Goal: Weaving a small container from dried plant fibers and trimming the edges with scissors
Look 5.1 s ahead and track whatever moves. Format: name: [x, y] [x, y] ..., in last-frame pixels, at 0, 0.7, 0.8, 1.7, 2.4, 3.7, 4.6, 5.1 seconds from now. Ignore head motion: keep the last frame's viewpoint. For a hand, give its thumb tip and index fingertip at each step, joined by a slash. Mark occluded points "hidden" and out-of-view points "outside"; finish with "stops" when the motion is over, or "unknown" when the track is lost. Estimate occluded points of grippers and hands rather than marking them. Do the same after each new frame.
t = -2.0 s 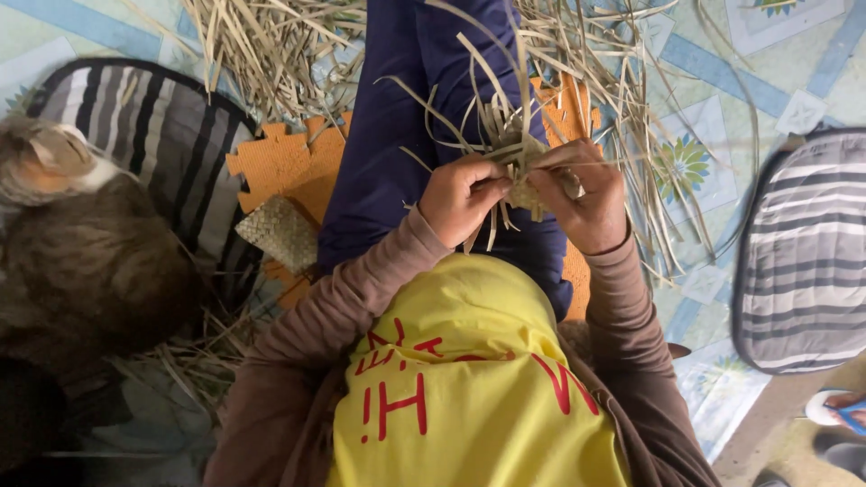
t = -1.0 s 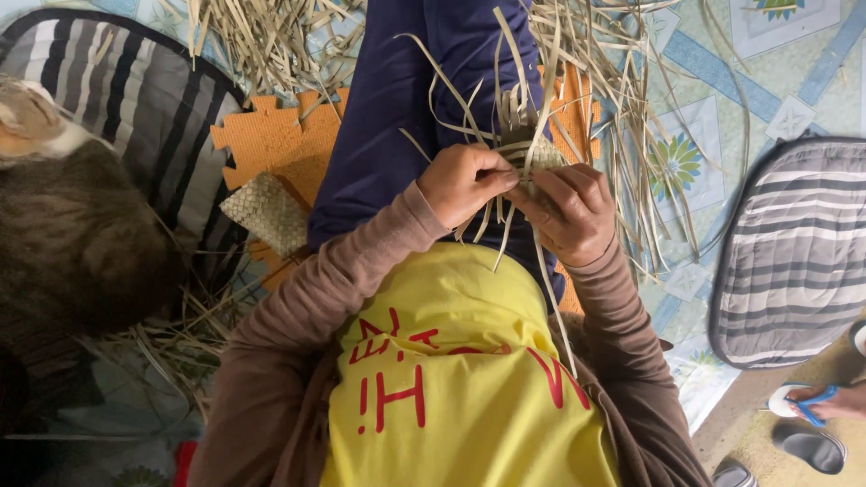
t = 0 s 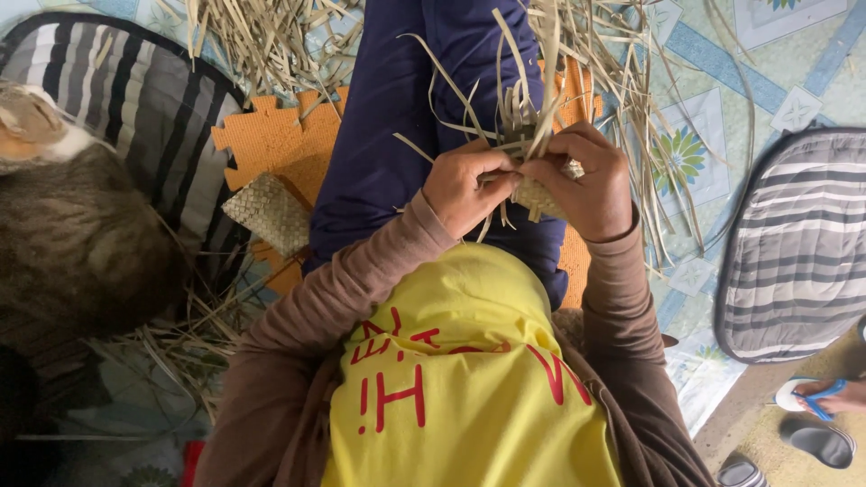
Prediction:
woven fiber container with loose strands: [536, 173] [545, 151] [547, 146] [532, 154] [525, 147] [541, 177] [538, 167] [536, 172]
left hand: [518, 177]/[519, 172] [527, 163]/[526, 160] [527, 167]/[524, 167] [532, 180]/[522, 188] [541, 162]/[515, 178] [528, 186]/[520, 188] [519, 176]/[509, 188] [514, 188]/[511, 187]
right hand: [519, 160]/[542, 154] [533, 184]/[534, 191] [535, 189]/[525, 192] [530, 168]/[528, 167] [531, 166]/[532, 164] [548, 195]/[549, 194] [512, 192]/[525, 178] [534, 185]/[532, 184]

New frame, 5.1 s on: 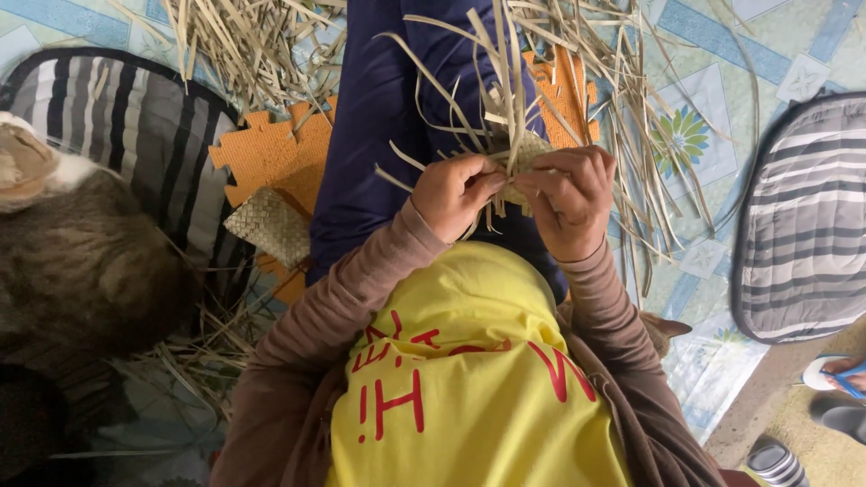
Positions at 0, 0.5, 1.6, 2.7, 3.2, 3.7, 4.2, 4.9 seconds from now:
woven fiber container with loose strands: [521, 162] [524, 162] [534, 164] [544, 177] [533, 165] [546, 173] [529, 164] [531, 160]
left hand: [502, 180]/[500, 179] [500, 171]/[502, 173] [508, 181]/[506, 175] [510, 197]/[499, 180] [522, 179]/[513, 159] [521, 183]/[516, 172] [467, 153]/[443, 119] [497, 168]/[490, 175]
right hand: [519, 175]/[516, 174] [516, 185]/[517, 180] [514, 194]/[513, 198] [626, 165]/[630, 156] [523, 178]/[521, 159] [583, 243]/[593, 242] [530, 185]/[519, 160] [520, 192]/[511, 181]

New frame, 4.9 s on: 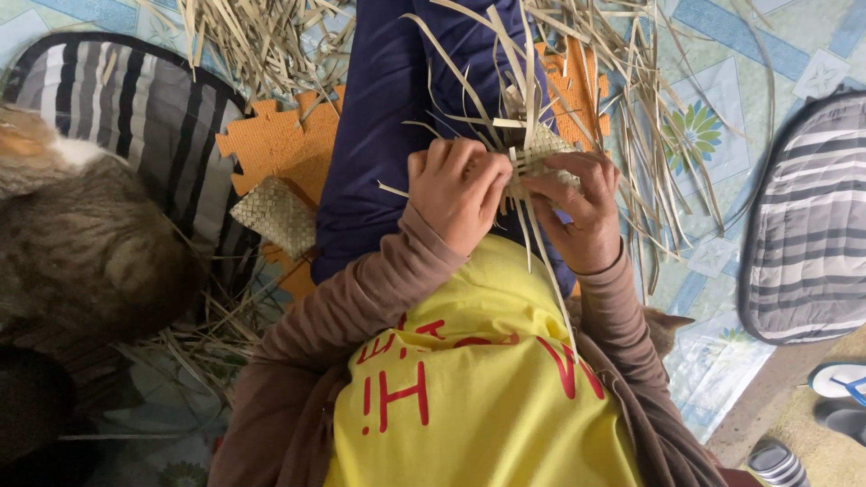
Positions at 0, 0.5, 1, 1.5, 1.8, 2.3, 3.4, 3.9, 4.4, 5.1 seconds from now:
woven fiber container with loose strands: [544, 156] [542, 155] [543, 155] [540, 152] [532, 149] [536, 150] [541, 148] [526, 144] [527, 160] [530, 164]
left hand: [509, 163]/[502, 170] [507, 165]/[499, 175] [505, 169]/[498, 168] [515, 173]/[498, 175] [513, 175]/[507, 172] [512, 170]/[510, 166] [519, 174]/[521, 164] [517, 173]/[512, 155] stops
right hand: [531, 188]/[522, 177] [523, 191]/[517, 184] [521, 191]/[517, 182] [515, 182]/[519, 177] [505, 176]/[515, 162] [520, 170]/[525, 165] [540, 157]/[525, 156] [526, 151]/[519, 136] [518, 153]/[509, 143] [530, 153]/[526, 159]

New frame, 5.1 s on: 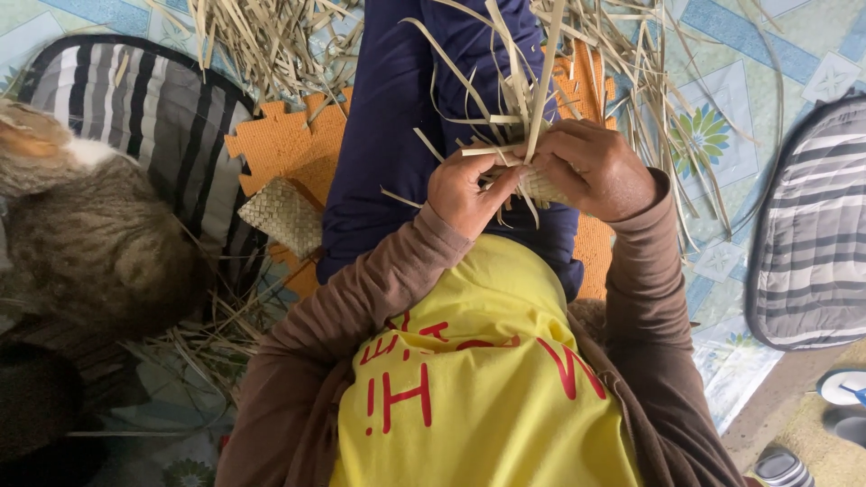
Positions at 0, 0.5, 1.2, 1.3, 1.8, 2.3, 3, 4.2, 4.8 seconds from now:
woven fiber container with loose strands: [539, 165] [542, 162] [533, 161] [536, 160] [553, 158] [556, 154] [594, 128] [573, 116] [562, 115]
left hand: [524, 168]/[518, 159] [521, 161]/[521, 160] [516, 174]/[518, 173] [524, 170]/[529, 165] [509, 170]/[516, 172] [520, 165]/[518, 167] [555, 113]/[553, 122] [555, 29]/[531, 55] [531, 102]/[516, 101]
right hand: [538, 154]/[535, 160] [548, 162]/[551, 158] [520, 161]/[531, 148] [521, 158]/[536, 153] [533, 186]/[534, 186] [536, 192]/[529, 191] [550, 181]/[636, 102] [636, 180]/[632, 84] [555, 223]/[620, 80]

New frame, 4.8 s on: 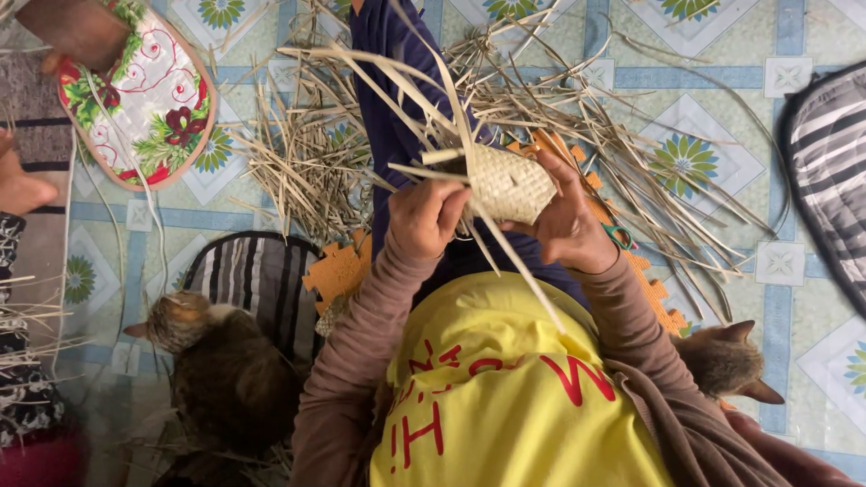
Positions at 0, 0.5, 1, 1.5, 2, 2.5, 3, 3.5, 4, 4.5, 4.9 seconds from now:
woven fiber container with loose strands: [503, 185] [516, 181] [510, 183] [448, 187] [458, 178] [472, 192] [464, 218] [458, 214] [459, 226] [460, 238] [464, 242]
green-handled scissors: [613, 235] [613, 235] [613, 235] [613, 235] [613, 235] [578, 239] [585, 167] [580, 145] [578, 143] [586, 128] [577, 141]
left hand: [470, 186]/[467, 189] [475, 178]/[472, 154] [486, 231]/[473, 185] [465, 210]/[443, 169] [424, 189]/[463, 176] [432, 202]/[470, 179] [453, 253]/[443, 193] [454, 263]/[436, 218] [458, 277]/[423, 233] [450, 285]/[445, 273] [449, 292]/[416, 277]
right hand: [537, 262]/[544, 147] [539, 218]/[542, 169] [561, 192]/[508, 190] [560, 204]/[535, 206] [603, 250]/[615, 243] [571, 265]/[572, 238] [569, 256]/[579, 224] [572, 233]/[561, 211] [562, 242]/[558, 213] [560, 237]/[554, 225] [558, 237]/[557, 235]

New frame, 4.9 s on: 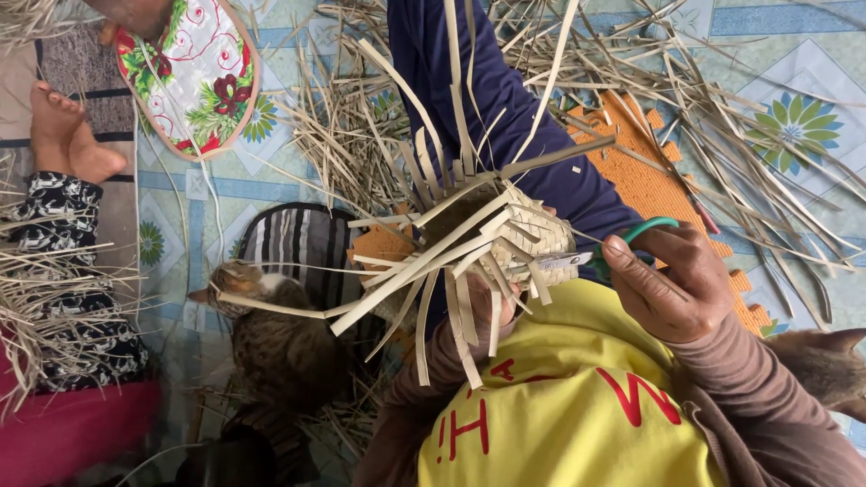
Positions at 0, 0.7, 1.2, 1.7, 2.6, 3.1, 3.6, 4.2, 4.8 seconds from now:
woven fiber container with loose strands: [511, 233] [514, 236] [507, 228] [499, 223] [507, 231] [508, 234] [509, 233] [493, 226] [489, 221]
green-handled scissors: [598, 254] [601, 255] [634, 238] [606, 248] [599, 251] [600, 252] [598, 255] [587, 267] [553, 263]
left hand: [495, 285]/[459, 270] [519, 279]/[487, 273] [500, 274]/[473, 224] [508, 264]/[488, 252] [520, 271]/[485, 268] [522, 277]/[481, 265] [517, 274]/[483, 266] [521, 267]/[478, 192] [509, 258]/[512, 224]
right hand: [614, 244]/[612, 245] [613, 240]/[614, 242] [641, 239]/[653, 224] [622, 243]/[625, 234] [613, 237]/[613, 239] [615, 236]/[614, 239] [613, 240]/[613, 241] [576, 284]/[600, 245] [557, 276]/[571, 240]

